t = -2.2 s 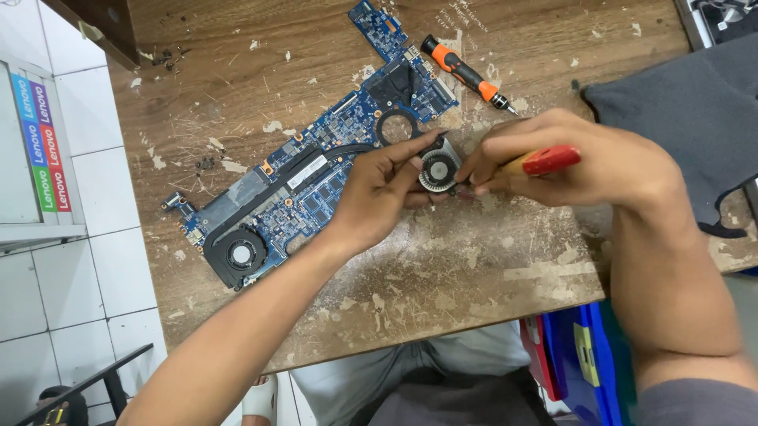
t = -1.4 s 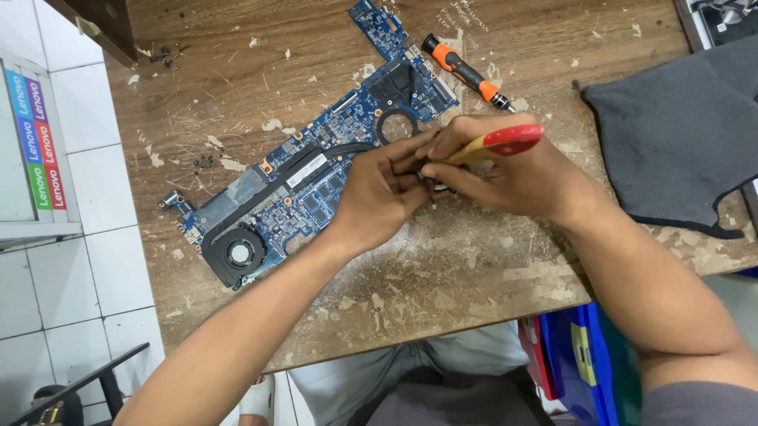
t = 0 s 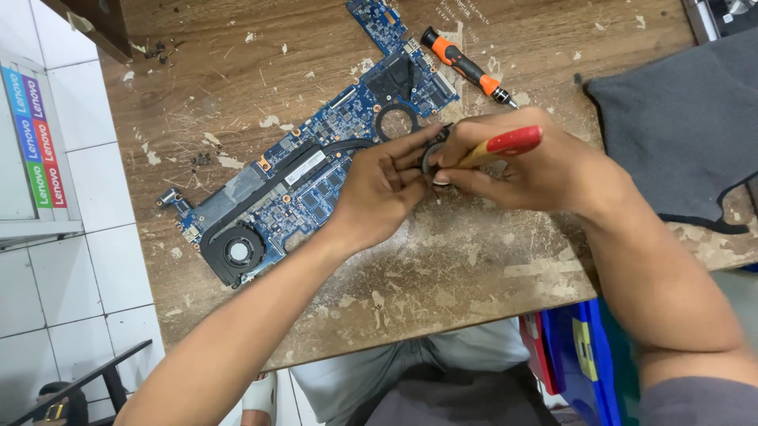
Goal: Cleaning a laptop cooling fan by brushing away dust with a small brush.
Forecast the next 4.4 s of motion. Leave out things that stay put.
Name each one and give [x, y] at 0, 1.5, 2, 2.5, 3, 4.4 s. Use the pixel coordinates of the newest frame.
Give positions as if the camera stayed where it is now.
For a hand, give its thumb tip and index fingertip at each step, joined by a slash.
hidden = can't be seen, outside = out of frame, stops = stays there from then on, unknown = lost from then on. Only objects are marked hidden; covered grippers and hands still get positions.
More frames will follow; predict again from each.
wooden brush with red-tipped handle: [489, 148] [485, 165] [492, 151] [491, 141] [493, 158] [503, 125]
left hand: [431, 186]/[443, 125] [428, 184]/[441, 122] [431, 182]/[441, 126] [432, 184]/[445, 129] [434, 181]/[441, 122] [450, 194]/[440, 132]
right hand: [444, 184]/[443, 172] [446, 185]/[452, 174] [438, 166]/[450, 158] [448, 161]/[463, 159] [451, 185]/[456, 174] [416, 142]/[465, 142]

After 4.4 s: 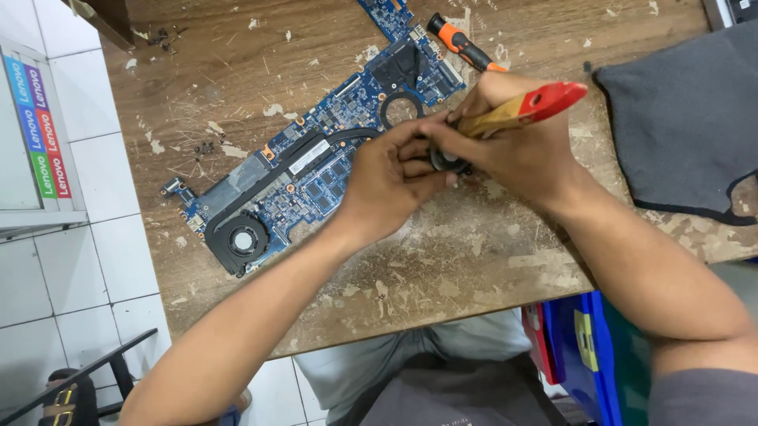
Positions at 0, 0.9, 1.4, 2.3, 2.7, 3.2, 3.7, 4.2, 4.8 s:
wooden brush with red-tipped handle: [512, 114] [519, 115] [521, 105] [541, 107] [549, 111] [584, 95] [543, 110] [511, 141] [494, 166]
left hand: [456, 184]/[446, 121] [454, 184]/[446, 121] [454, 182]/[444, 119] [454, 182]/[447, 113] [453, 184]/[447, 115] [452, 178]/[442, 108] [452, 178]/[440, 107] [429, 146]/[445, 114] [428, 152]/[452, 123]
right hand: [423, 131]/[472, 131] [424, 132]/[480, 136] [441, 117]/[488, 125] [454, 131]/[495, 127] [453, 124]/[499, 124] [474, 129]/[512, 129] [455, 125]/[502, 138] [433, 159]/[472, 159] [445, 204]/[455, 180]

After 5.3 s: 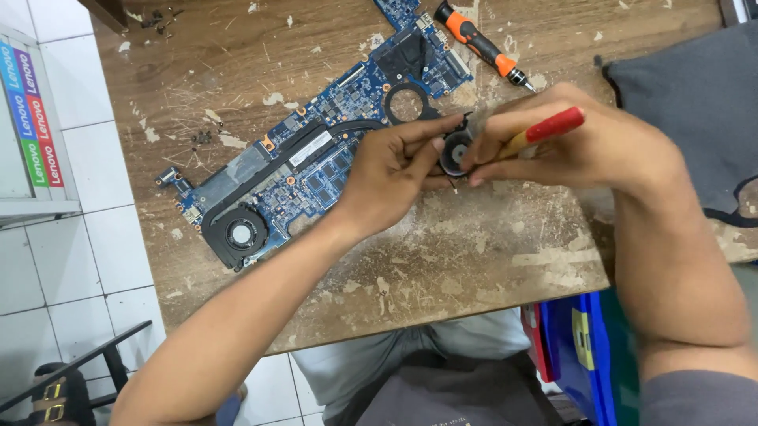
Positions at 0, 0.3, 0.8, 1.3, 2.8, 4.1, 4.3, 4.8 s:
wooden brush with red-tipped handle: [528, 137] [521, 139] [533, 115] [526, 132] [529, 148] [504, 154] [515, 163] [530, 153]
left hand: [441, 147]/[464, 119] [436, 144]/[464, 118] [443, 145]/[465, 117] [439, 142]/[460, 115] [440, 144]/[463, 118] [449, 171]/[463, 119] [450, 171]/[461, 114] [448, 156]/[462, 119]
right hand: [477, 188]/[492, 172] [460, 192]/[471, 174] [452, 162]/[462, 153] [438, 147]/[468, 152] [442, 167]/[473, 159] [441, 158]/[477, 162] [438, 172]/[472, 164] [475, 201]/[474, 177]

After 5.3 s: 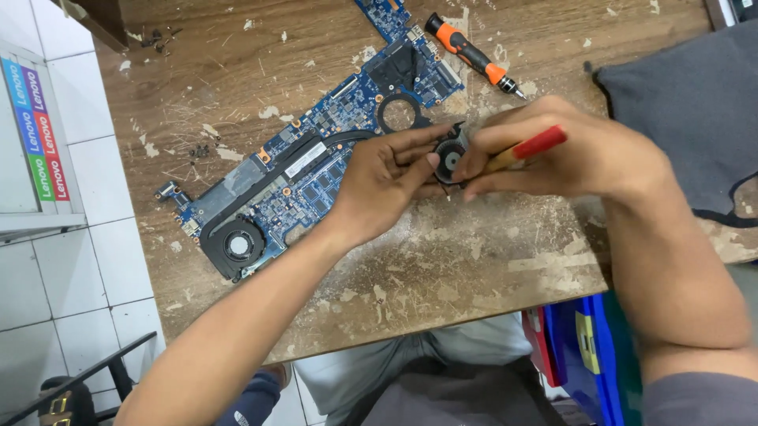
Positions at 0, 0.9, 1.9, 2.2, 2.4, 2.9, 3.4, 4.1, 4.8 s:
wooden brush with red-tipped handle: [519, 153] [504, 148] [509, 116] [523, 106] [530, 129] [519, 137] [535, 106] [526, 115] [505, 130]
left hand: [438, 162]/[451, 128] [434, 160]/[452, 126] [445, 175]/[444, 119] [447, 176]/[449, 122] [447, 183]/[452, 130] [448, 184]/[451, 128] [447, 176]/[447, 122] stops
right hand: [472, 201]/[471, 182] [451, 199]/[463, 180] [458, 148]/[473, 138] [465, 149]/[474, 141] [450, 164]/[462, 153] [452, 170]/[457, 160] [466, 142]/[471, 136] [455, 158]/[460, 147] [448, 165]/[449, 150]

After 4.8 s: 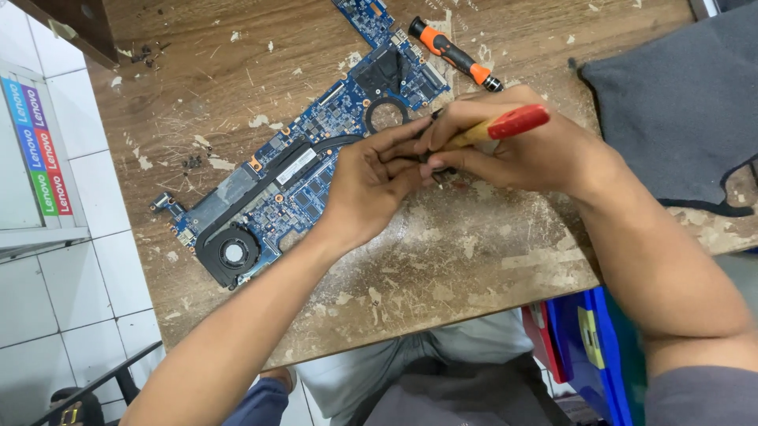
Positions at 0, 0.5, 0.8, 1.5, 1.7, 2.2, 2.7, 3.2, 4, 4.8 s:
small black and silver cooling fan: [441, 163] [438, 151] [436, 148] [435, 162] [441, 142] [427, 140] [412, 153] [412, 150] [427, 167] [429, 167]
wooden brush with red-tipped handle: [488, 129] [496, 114] [486, 114] [489, 129] [509, 90] [557, 63] [541, 84] [525, 119] [469, 134] [475, 112]
left hand: [431, 176]/[431, 123] [432, 173]/[430, 120] [431, 172]/[429, 120] [434, 178]/[429, 122] [430, 169]/[425, 115] [427, 164]/[407, 101] [405, 142]/[416, 123] [409, 156]/[418, 120] [439, 192]/[437, 138] [439, 195]/[442, 134]
right hand: [434, 165]/[434, 150] [435, 149]/[444, 138] [437, 138]/[450, 130] [429, 151]/[443, 145] [458, 96]/[470, 95] [475, 76]/[491, 79] [461, 94]/[479, 96] [443, 135]/[448, 123] [428, 160]/[437, 151] [430, 145]/[446, 149]

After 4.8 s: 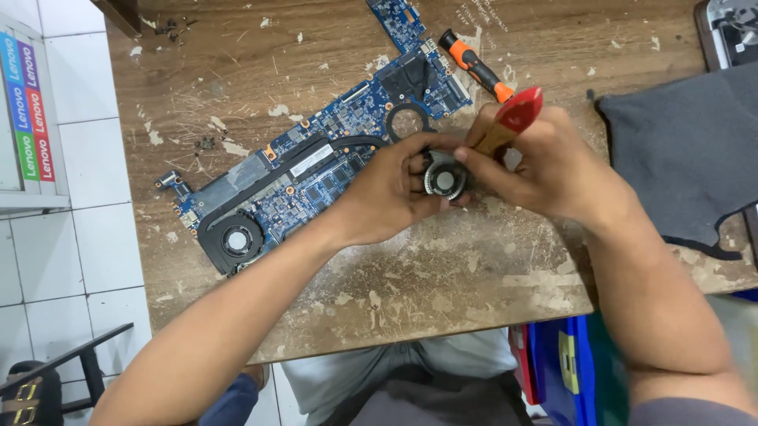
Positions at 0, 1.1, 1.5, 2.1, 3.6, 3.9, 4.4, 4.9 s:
small black and silver cooling fan: [445, 178] [444, 180] [442, 179] [445, 173] [437, 169] [432, 166] [439, 165] [438, 163]
wooden brush with red-tipped handle: [502, 129] [474, 134] [492, 144] [573, 110] [486, 169] [481, 162] [553, 133] [524, 155]
left hand: [452, 206]/[462, 147] [456, 215]/[461, 144] [456, 213]/[459, 140] [453, 209]/[456, 138] [447, 201]/[450, 142] [447, 199]/[447, 139] stops
right hand: [453, 156]/[469, 162] [448, 163]/[453, 162] [448, 167]/[450, 167] [487, 130]/[490, 119] [454, 194]/[455, 194] [446, 194]/[449, 192] [467, 153]/[472, 142] [455, 163]/[459, 164]

